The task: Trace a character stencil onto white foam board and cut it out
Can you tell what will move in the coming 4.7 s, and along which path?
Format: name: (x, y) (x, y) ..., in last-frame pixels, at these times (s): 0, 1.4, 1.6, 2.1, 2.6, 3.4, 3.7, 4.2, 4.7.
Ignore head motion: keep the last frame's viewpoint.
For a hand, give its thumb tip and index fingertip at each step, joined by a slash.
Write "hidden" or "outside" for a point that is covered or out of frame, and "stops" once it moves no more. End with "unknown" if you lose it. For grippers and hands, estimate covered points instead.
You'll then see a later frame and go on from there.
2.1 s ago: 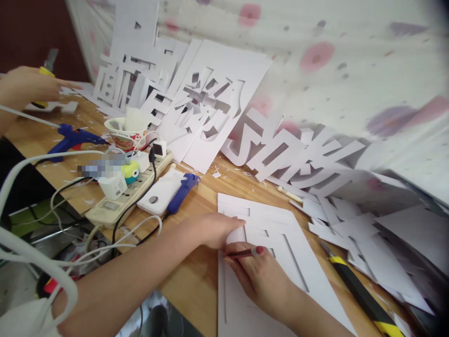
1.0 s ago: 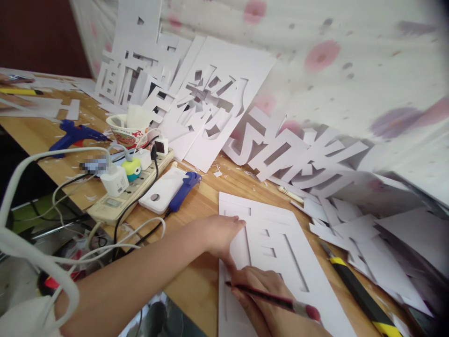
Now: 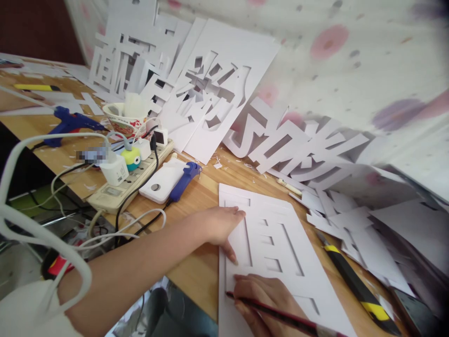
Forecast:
red pencil: (281, 314) (321, 313) (290, 309) (263, 319) (218, 307) (207, 309) (214, 325) outside outside
left hand: (232, 265)/(244, 213) (233, 264)/(245, 214) (235, 266)/(245, 213) (234, 280)/(245, 215) (231, 275)/(245, 215) (232, 277)/(247, 216) (238, 283)/(247, 216) stops
right hand: (240, 298)/(234, 306) (284, 302)/(266, 301) (293, 319)/(279, 311) (263, 330)/(252, 328) (220, 318)/(207, 306) (216, 297)/(205, 294) (220, 326)/(206, 324) unknown

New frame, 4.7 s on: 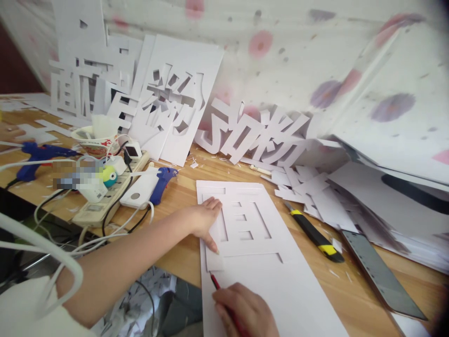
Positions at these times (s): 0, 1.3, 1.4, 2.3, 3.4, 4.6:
red pencil: (227, 306) (264, 292) (266, 293) (285, 287) (271, 274) (273, 284)
right hand: (223, 305)/(215, 304) (230, 279)/(236, 290) (232, 275)/(238, 288) (240, 269)/(253, 279) (244, 266)/(254, 270) (247, 277)/(253, 280)

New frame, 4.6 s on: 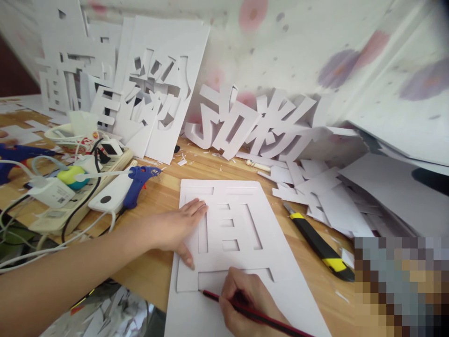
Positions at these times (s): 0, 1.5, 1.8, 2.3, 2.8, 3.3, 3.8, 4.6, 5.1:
red pencil: (254, 314) (272, 231) (266, 234) (346, 216) (365, 222) (372, 229) (307, 232) (352, 221) (358, 221)
white 面 character stencil: (226, 234) (226, 233) (226, 233) (290, 190) (306, 193) (290, 186) (234, 203) (291, 146) (297, 154)
left hand: (190, 270)/(205, 207) (184, 269)/(203, 206) (187, 270)/(202, 206) (196, 169)/(189, 154) (192, 172)/(190, 163) (187, 165)/(186, 161) (209, 182)/(211, 178) (161, 158)/(174, 153) (155, 159)/(170, 156)
right hand: (224, 301)/(230, 307) (260, 224)/(267, 216) (259, 225)/(264, 217) (320, 202)/(346, 206) (347, 204)/(368, 211) (339, 202)/(352, 207) (283, 205)/(292, 207) (309, 202)/(303, 200) (318, 205)/(316, 205)

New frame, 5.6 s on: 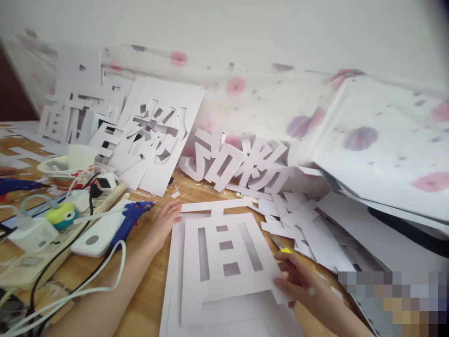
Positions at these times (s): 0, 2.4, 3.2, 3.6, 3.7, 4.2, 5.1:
red pencil: (293, 266) hidden (321, 290) (358, 287) (349, 276) (313, 261) (277, 275)
white 面 character stencil: (227, 255) (222, 271) (230, 240) (280, 211) (281, 216) (289, 215) (295, 218)
white foam board sheet: (228, 314) (228, 314) (228, 314) (228, 314) (228, 314) (228, 314) (237, 288)
left hand: (181, 206)/(180, 203) (185, 214)/(179, 203) (171, 200)/(173, 189) (174, 203)/(178, 192) (175, 205)/(179, 193) (175, 206)/(181, 193) (199, 227)/(199, 213)

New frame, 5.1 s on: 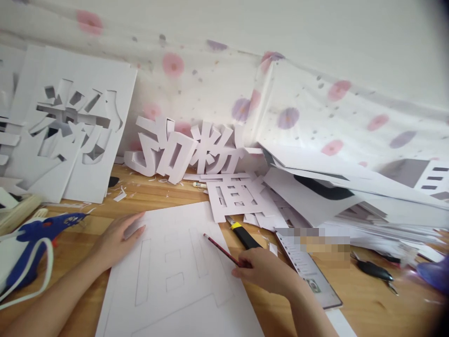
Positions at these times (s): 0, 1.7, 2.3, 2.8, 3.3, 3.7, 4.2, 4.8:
red pencil: (223, 252) (228, 194) (226, 194) (224, 201) (212, 213) (210, 213) (207, 219) (208, 220)
white 面 character stencil: (236, 197) (241, 192) (246, 192) (244, 195) stops
white foam board sheet: (175, 281) (158, 285) (157, 284) (162, 283) (166, 282) (167, 285) (163, 286) (165, 296)
black and yellow utility knife: (246, 239) (246, 239) (246, 239) (246, 239) (246, 239) (246, 239) (246, 239) (236, 238)
left hand: (145, 229)/(145, 213) (115, 213)/(107, 218) (111, 213)/(105, 217) (121, 216)/(116, 216) (134, 221)/(131, 214) (151, 232)/(150, 219) (148, 233)/(150, 219) (143, 236)/(145, 220)
right hand: (237, 268)/(252, 275) (228, 206)/(224, 202) (230, 206)/(225, 213) (227, 210)/(225, 213) (216, 220)/(214, 210) (217, 224)/(215, 212) (214, 226)/(214, 217) (236, 244)/(229, 237)

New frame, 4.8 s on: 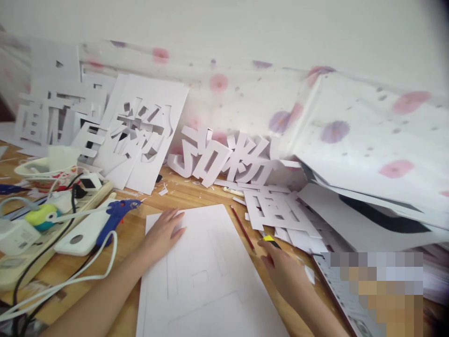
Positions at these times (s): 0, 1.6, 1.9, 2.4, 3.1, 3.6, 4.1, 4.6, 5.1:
white foam board sheet: (202, 284) (207, 293) (205, 293) (199, 283) (202, 271) (201, 274) (200, 276) (201, 280) (202, 282)
black and yellow utility knife: (275, 247) (288, 269) (262, 262) (266, 273) (233, 238) (234, 239) (234, 239) (231, 236) (232, 236)
left hand: (183, 227)/(185, 214) (179, 224)/(180, 220) (180, 221)/(179, 220) (184, 212)/(179, 205) (208, 218)/(208, 209) stops
right hand: (268, 255)/(260, 246) (289, 286)/(275, 266) (256, 273)/(253, 267) (264, 277)/(261, 284) (240, 241)/(230, 226) (240, 244)/(231, 229) (240, 245)/(231, 228) (242, 249)/(230, 229) (241, 250)/(231, 228)

